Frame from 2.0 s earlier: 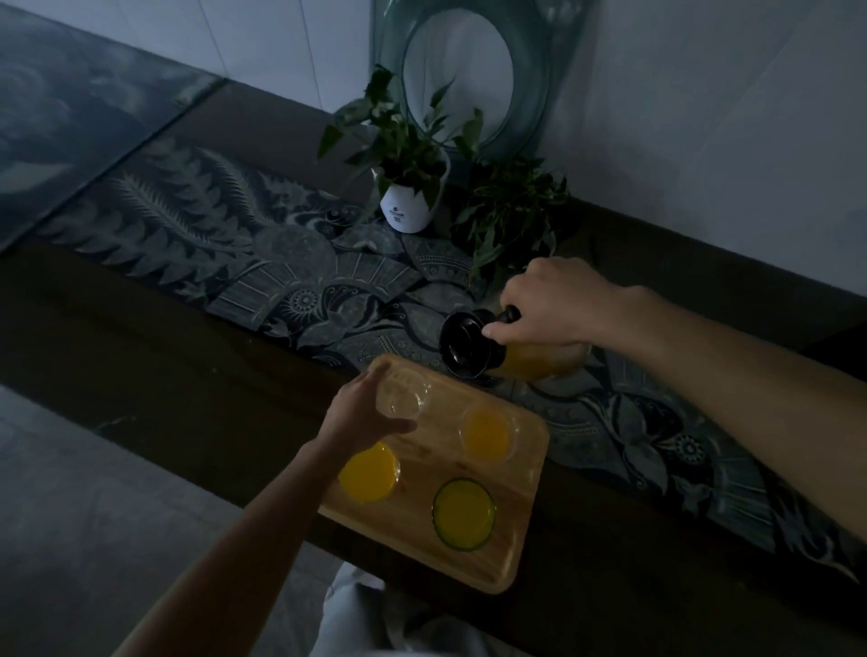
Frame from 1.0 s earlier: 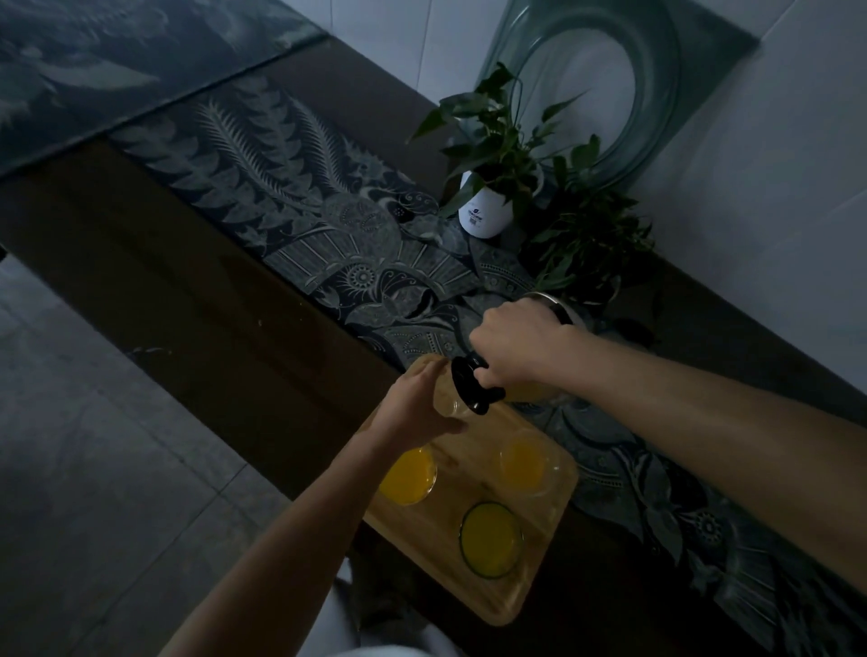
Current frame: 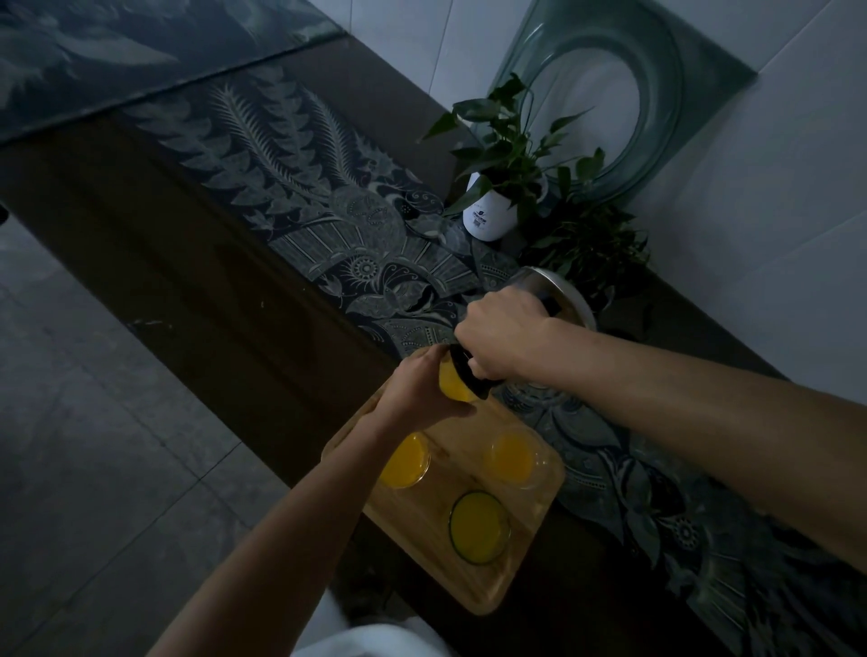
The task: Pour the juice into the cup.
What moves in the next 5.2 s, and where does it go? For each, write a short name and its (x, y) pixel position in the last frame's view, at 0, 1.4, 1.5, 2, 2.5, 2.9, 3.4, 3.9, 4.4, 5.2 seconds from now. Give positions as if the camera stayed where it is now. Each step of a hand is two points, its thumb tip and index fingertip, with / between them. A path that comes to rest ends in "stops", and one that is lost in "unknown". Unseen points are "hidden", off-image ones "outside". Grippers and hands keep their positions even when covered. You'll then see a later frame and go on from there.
glass carafe with black handle: (535, 318) (549, 311) (550, 309) (551, 308) (538, 322) (533, 352) (534, 363) (516, 315) (415, 273) (341, 321)
left hand: (475, 410)/(453, 346) (486, 410)/(462, 347) (485, 410)/(461, 348) (485, 413)/(462, 346) (481, 415)/(461, 355) (478, 416)/(455, 351) (473, 420)/(452, 355) (460, 424)/(450, 352) (364, 321)/(375, 305) (286, 336)/(303, 302)
right hand: (471, 350)/(482, 342) (487, 346)/(493, 347) (488, 346)/(494, 349) (491, 345)/(499, 348) (487, 360)/(503, 353) (516, 347)/(565, 350) (565, 334)/(578, 366) (568, 296)/(554, 339) (448, 271)/(422, 302) (308, 325)/(286, 328)

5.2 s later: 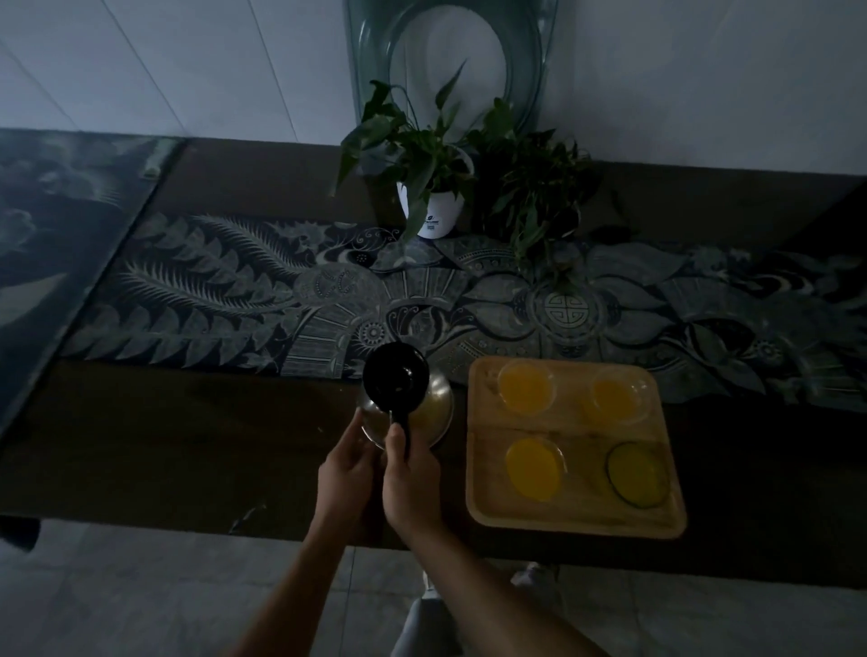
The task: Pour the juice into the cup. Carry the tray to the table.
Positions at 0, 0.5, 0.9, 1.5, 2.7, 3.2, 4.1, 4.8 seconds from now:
wooden tray with four cups: (572, 444) (572, 444) (572, 444) (565, 444) (571, 487) (572, 508) (573, 527) (575, 530)
left hand: (375, 446)/(364, 407) (370, 446)/(365, 410) (390, 528)/(396, 515) (480, 478)/(469, 467) (480, 531)/(485, 523) (483, 553)/(480, 543) (484, 560)/(491, 590) (483, 556)/(488, 589)
right hand: (394, 427)/(378, 442) (389, 418)/(384, 450) (590, 428)/(586, 407) (667, 467)/(669, 460) (683, 522)/(685, 509) (688, 547)/(692, 526) (686, 551)/(697, 568) (694, 555)/(681, 587)

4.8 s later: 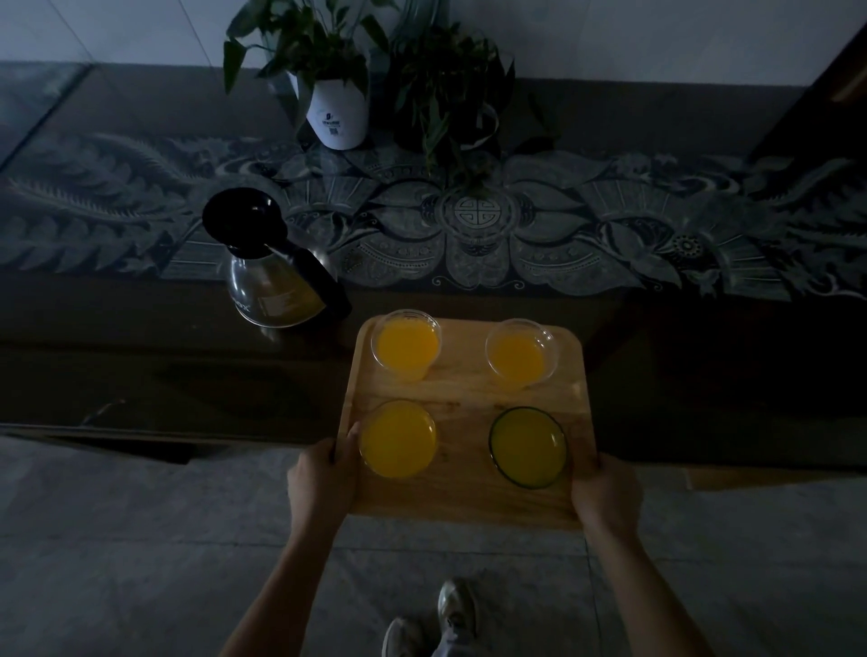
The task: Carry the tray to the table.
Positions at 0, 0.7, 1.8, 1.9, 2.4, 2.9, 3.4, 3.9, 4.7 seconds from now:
wooden tray with four cups: (465, 419) (474, 401) (572, 433) (590, 458) outside outside hidden hidden hidden
left hand: (348, 435)/(354, 469) (348, 425)/(352, 458) (396, 408)/(395, 448) (408, 414)/(404, 457) (485, 485)/(479, 514) (616, 630)/outside outside outside unknown
right hand: (583, 431)/(575, 472) (599, 411)/(594, 467) (704, 472)/(678, 532) (727, 502)/(697, 566) outside outside unknown

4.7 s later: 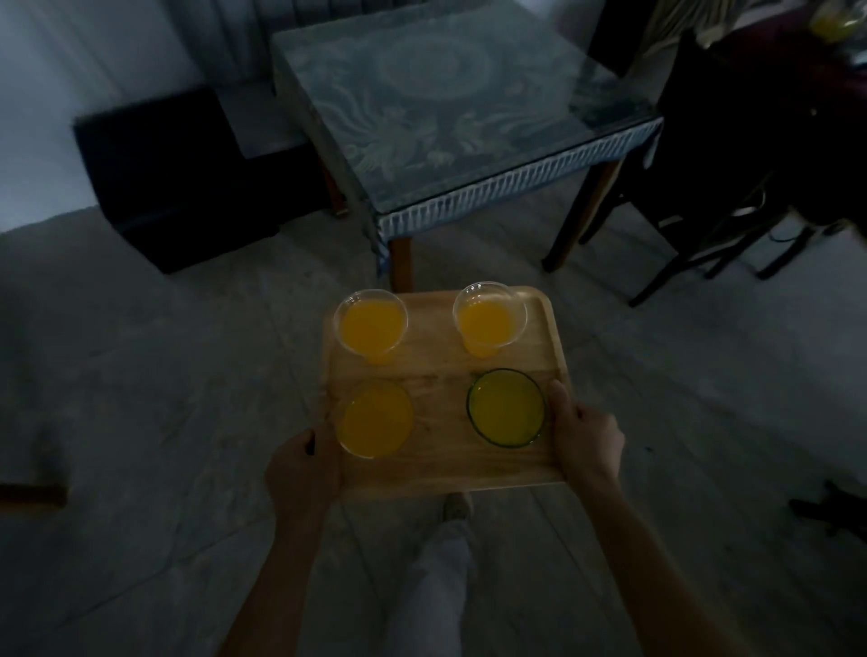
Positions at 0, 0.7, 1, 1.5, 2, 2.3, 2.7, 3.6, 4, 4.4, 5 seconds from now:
wooden tray with four cups: (444, 390) (534, 259) (558, 221) (590, 163) (569, 128) (544, 112) (530, 107) (517, 117) (515, 122) stops
left hand: (321, 421)/(321, 468) (433, 280)/(433, 305) (463, 242)/(468, 266) (510, 199)/(522, 212) (502, 155)/(516, 168) (482, 131)/(492, 152) (475, 133)/(487, 143) (474, 145)/(487, 149) (470, 149)/(482, 164) (466, 157)/(480, 159) (465, 140)/(477, 152)
right hand: (559, 380)/(557, 429) (630, 261)/(630, 302) (651, 219)/(654, 257) (670, 150)/(675, 183) (635, 116)/(644, 142) (605, 100)/(615, 126) (586, 91)/(595, 118) (565, 103)/(576, 120) (563, 106)/(572, 122) (559, 104)/(561, 122) (558, 104)/(561, 121)

